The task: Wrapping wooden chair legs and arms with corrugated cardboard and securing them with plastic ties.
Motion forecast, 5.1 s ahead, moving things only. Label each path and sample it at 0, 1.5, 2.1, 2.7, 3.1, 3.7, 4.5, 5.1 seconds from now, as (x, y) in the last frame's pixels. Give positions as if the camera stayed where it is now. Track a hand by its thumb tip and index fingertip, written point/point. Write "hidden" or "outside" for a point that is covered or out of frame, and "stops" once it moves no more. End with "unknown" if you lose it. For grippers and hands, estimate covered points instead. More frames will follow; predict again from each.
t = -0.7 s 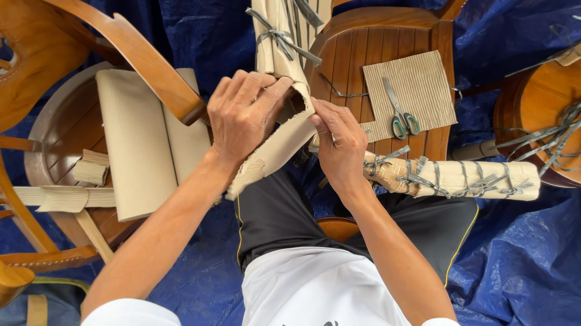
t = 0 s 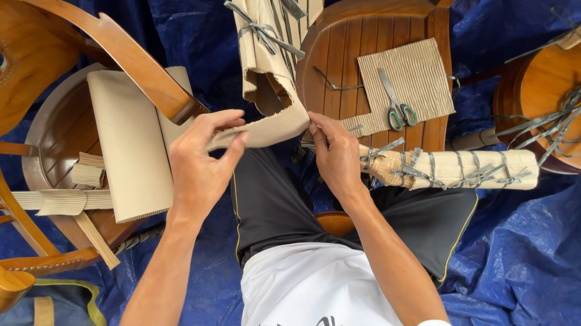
corrugated cardboard chair wrap: (283, 104) (316, 83) (305, 82) (294, 81) (295, 81) (281, 79) (272, 81) (266, 80)
left hand: (250, 136)/(244, 115) (279, 84)/(282, 78) (275, 109)/(271, 84) (264, 97)/(279, 76) (283, 80)/(281, 74) (310, 107)/(275, 81) (313, 100)/(267, 76) (301, 129)/(247, 102)
right hand: (312, 128)/(310, 113) (294, 132)/(309, 114) (303, 126)/(307, 112) (304, 124)/(300, 112) (302, 123)/(302, 110) (303, 126)/(301, 112) (301, 132)/(299, 116) (291, 134)/(300, 103)

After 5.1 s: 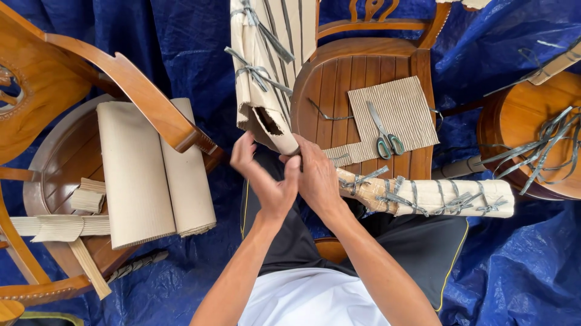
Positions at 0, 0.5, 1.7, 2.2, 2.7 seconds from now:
corrugated cardboard chair wrap: (265, 107) (261, 107) (179, 129) stops
left hand: (295, 156)/(244, 132) (281, 148)/(250, 111) (279, 218)/(257, 202) unknown
right hand: (286, 160)/(294, 131) (269, 150)/(287, 112) (523, 207)/(522, 203) (422, 171)/(419, 168) (482, 139)/(480, 136)

